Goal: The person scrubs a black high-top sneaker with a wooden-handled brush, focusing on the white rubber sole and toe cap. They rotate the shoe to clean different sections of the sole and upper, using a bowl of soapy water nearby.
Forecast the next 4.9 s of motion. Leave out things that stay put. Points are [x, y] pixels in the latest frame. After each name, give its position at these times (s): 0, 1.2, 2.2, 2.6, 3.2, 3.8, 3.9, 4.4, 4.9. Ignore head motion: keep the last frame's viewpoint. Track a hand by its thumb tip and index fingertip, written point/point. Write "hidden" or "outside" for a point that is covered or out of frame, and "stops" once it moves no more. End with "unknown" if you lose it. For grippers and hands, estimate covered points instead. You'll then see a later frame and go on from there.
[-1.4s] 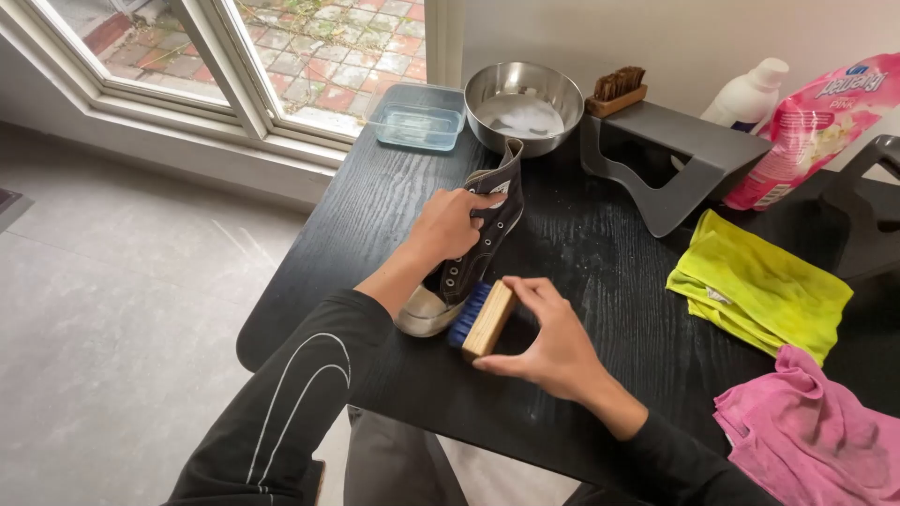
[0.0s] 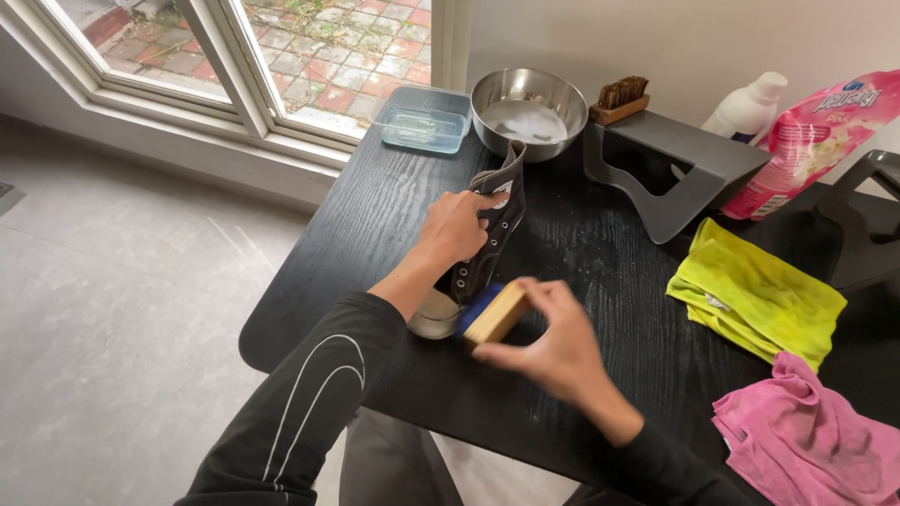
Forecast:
wooden brush with blue bristles: [492, 313] [493, 316] [491, 302] [558, 231] [534, 245] [516, 264] [492, 283] [499, 281] [515, 267]
right hand: [477, 361]/[519, 282] [483, 368]/[523, 283] [486, 356]/[516, 260] [535, 263]/[591, 201] [514, 279]/[573, 218] [496, 304]/[550, 252] [481, 331]/[530, 271] [486, 325]/[533, 273] [500, 307]/[552, 265]

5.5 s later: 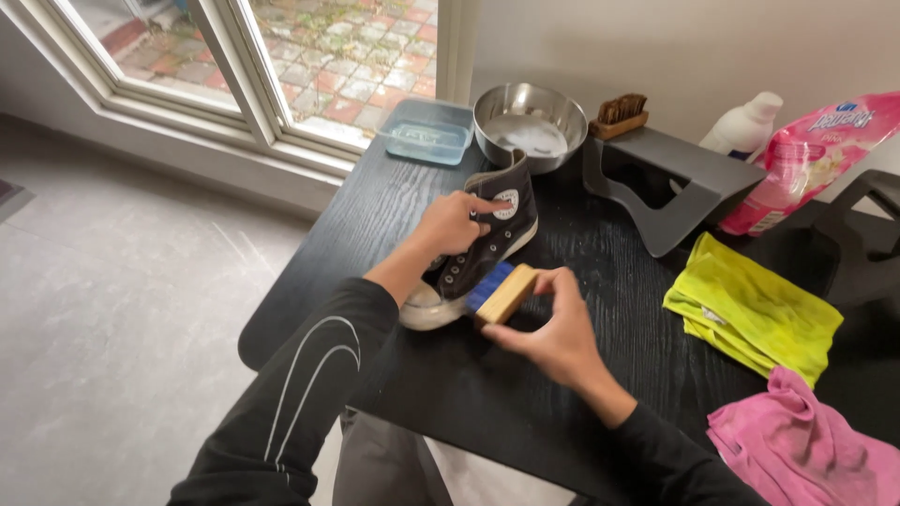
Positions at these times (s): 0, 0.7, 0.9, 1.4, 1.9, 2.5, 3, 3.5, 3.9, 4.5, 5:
black high-top sneaker: [475, 250] [491, 257] [492, 258] [498, 266] [503, 270] [493, 286] stops
wooden brush with blue bristles: [501, 292] [520, 325] [541, 313] [549, 341] [556, 342] [583, 308] [567, 294] [559, 311] [582, 295] [579, 290] [580, 337]
left hand: [490, 223]/[509, 201] [490, 225]/[509, 203] [489, 227]/[507, 202] [479, 230]/[494, 233] [490, 233]/[504, 235] [495, 272]/[480, 267] [497, 287]/[488, 255] [497, 275]/[489, 256] [497, 281]/[489, 257] stops
right hand: [489, 333]/[542, 293] [507, 364]/[560, 330] [526, 341]/[584, 322] [545, 380]/[594, 344] [546, 387]/[595, 343] [563, 341]/[611, 297] [544, 324]/[592, 282] [536, 351]/[583, 297] [554, 329]/[610, 288] [555, 321]/[608, 282] [549, 381]/[608, 339]

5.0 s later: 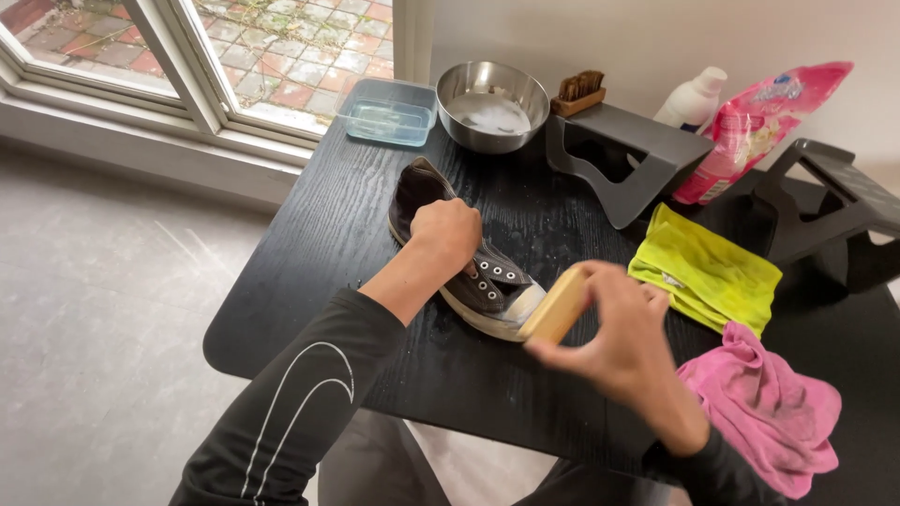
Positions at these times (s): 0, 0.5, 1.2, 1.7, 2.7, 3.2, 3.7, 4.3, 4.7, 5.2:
black high-top sneaker: [463, 264] [462, 258] [460, 256] [459, 249] [455, 242] [454, 241] [454, 241] [463, 263] [467, 255] [460, 258]
wooden brush with blue bristles: [555, 306] [578, 313] [597, 290] [569, 283] [537, 276] [593, 247] [610, 232] [573, 259] [522, 298] [524, 308]
left hand: [472, 266]/[455, 236] [483, 266]/[452, 244] [475, 254]/[449, 243] [463, 240]/[448, 239] [459, 235]/[449, 236] [453, 234]/[447, 240] [458, 255]/[438, 254] [444, 239]/[457, 220] [483, 268]/[475, 203] [455, 253]/[469, 210]
right hand: [529, 351]/[582, 306] [556, 353]/[618, 326] [568, 324]/[635, 313] [547, 321]/[605, 301] [518, 316]/[567, 295] [566, 278]/[626, 271] [588, 267]/[649, 262] [566, 293]/[616, 271] [522, 340]/[567, 303] [516, 346]/[565, 319]

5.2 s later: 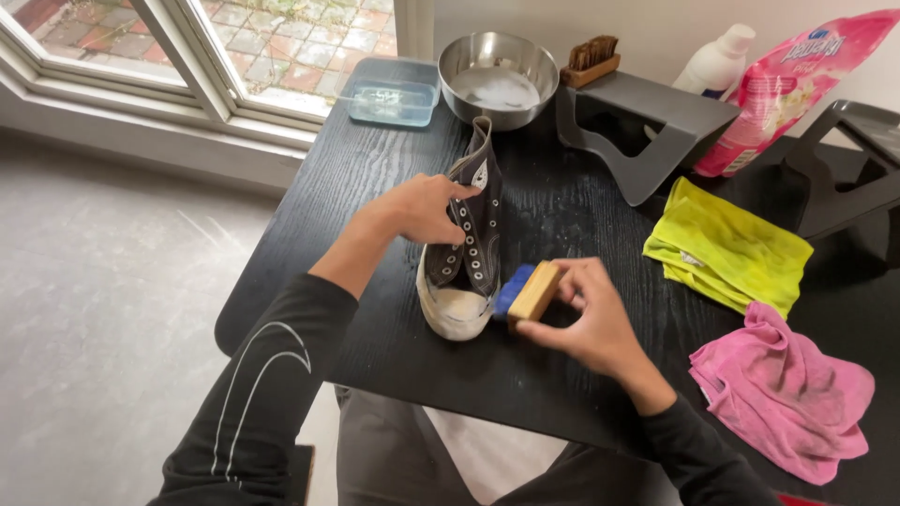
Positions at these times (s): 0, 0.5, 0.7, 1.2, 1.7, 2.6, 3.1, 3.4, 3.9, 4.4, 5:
black high-top sneaker: [464, 242] [463, 239] [462, 239] [474, 232] [478, 225] [464, 242] [465, 213] [461, 206] [458, 206] [457, 202] [452, 200]
wooden brush with blue bristles: [530, 292] [493, 324] [529, 289] [570, 270] [534, 268] [600, 250] [623, 241] [627, 243] [622, 221] [596, 193] [588, 198]
left hand: [458, 237]/[473, 192] [448, 242]/[476, 190] [455, 243]/[472, 193] [466, 236]/[457, 193] [463, 224]/[460, 187] [425, 200]/[412, 102] [416, 168]/[407, 193] [406, 170]/[405, 196] [405, 166]/[408, 171] stops
right hand: [521, 331]/[573, 303] [488, 369]/[547, 338] [518, 322]/[573, 301] [558, 296]/[607, 272] [508, 306]/[559, 262] [587, 260]/[643, 249] [647, 235]/[681, 243] [656, 233]/[678, 244] [638, 219]/[675, 233] [579, 199]/[635, 205] [572, 221]/[610, 217]

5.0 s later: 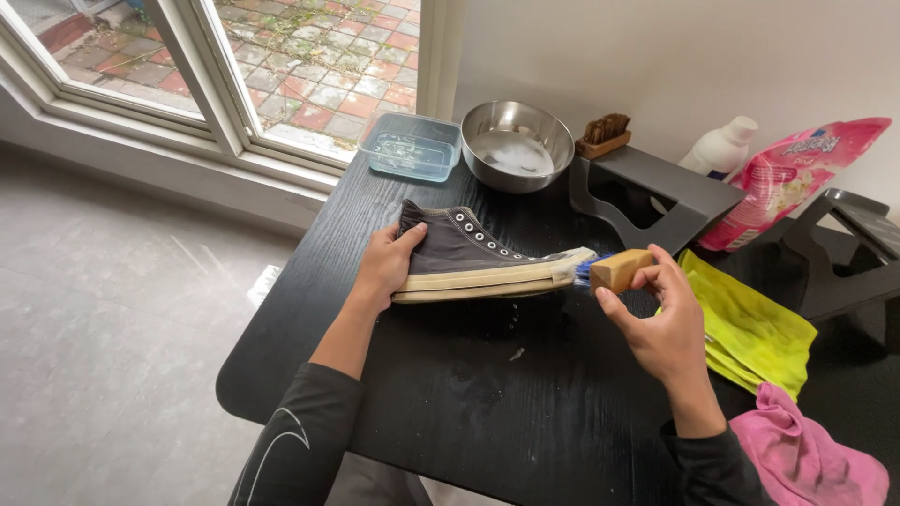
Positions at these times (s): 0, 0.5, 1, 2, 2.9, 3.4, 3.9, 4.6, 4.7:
black high-top sneaker: [475, 260] [474, 262] [475, 266] [471, 265] [485, 293] [487, 294] [488, 285] [484, 300] [488, 317]
wooden brush with blue bristles: [615, 271] [588, 273] [610, 262] [574, 272] [650, 287] [676, 297] [679, 297] [658, 303] [657, 303]
left hand: [431, 224]/[433, 231] [430, 226]/[433, 231] [426, 228]/[432, 232] [413, 233]/[419, 232] [434, 256]/[437, 249] [508, 228]/[420, 191] [523, 271]/[514, 251] [491, 260]/[450, 259] [503, 261]/[497, 250]
right hand: [599, 293]/[635, 291] [560, 301]/[619, 298] [588, 279]/[644, 283] [547, 306]/[608, 301] [635, 316]/[690, 318] [664, 322]/[717, 323] [665, 322]/[719, 322] [654, 331]/[699, 323] [655, 332]/[699, 321]

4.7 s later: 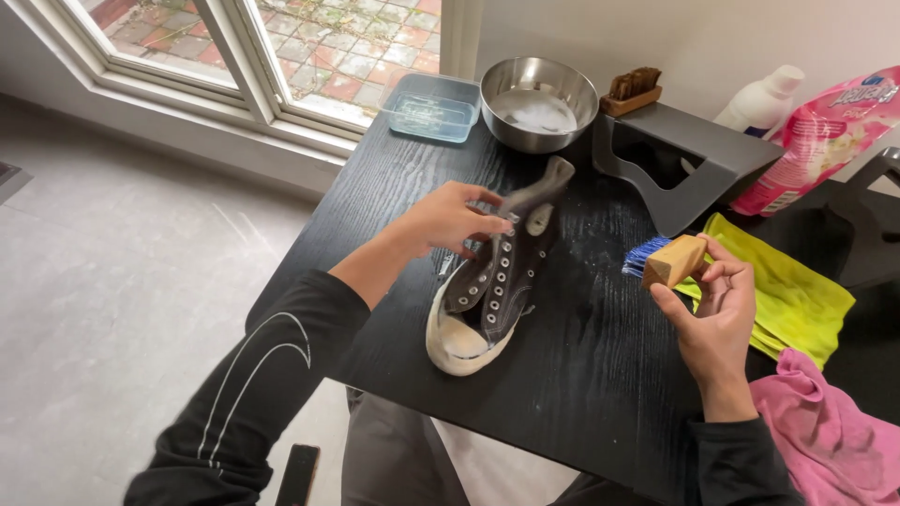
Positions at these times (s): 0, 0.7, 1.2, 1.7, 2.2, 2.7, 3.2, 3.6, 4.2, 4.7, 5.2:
wooden brush with blue bristles: [667, 260] [663, 268] [651, 269] [646, 271] [647, 277] [651, 279] [653, 277] [610, 234] [548, 245] [573, 218] [564, 228]
left hand: [508, 214]/[505, 206] [253, 166]/[306, 163] [194, 222]/[234, 219] [428, 387]/[432, 387] [476, 282]/[518, 264] [512, 249]/[486, 267] [500, 252]/[476, 270] [491, 250]/[478, 262] [491, 252]/[466, 266] [488, 248]/[470, 265] [490, 248]/[475, 266]
right hand: [662, 288]/[709, 279] [660, 297]/[707, 287] [651, 298]/[695, 284] [646, 299]/[690, 286] [642, 312]/[691, 295] [634, 315]/[693, 300] [641, 313]/[699, 299] [596, 273]/[651, 240] [536, 287]/[590, 258] [556, 252]/[609, 232] [548, 264]/[603, 240]

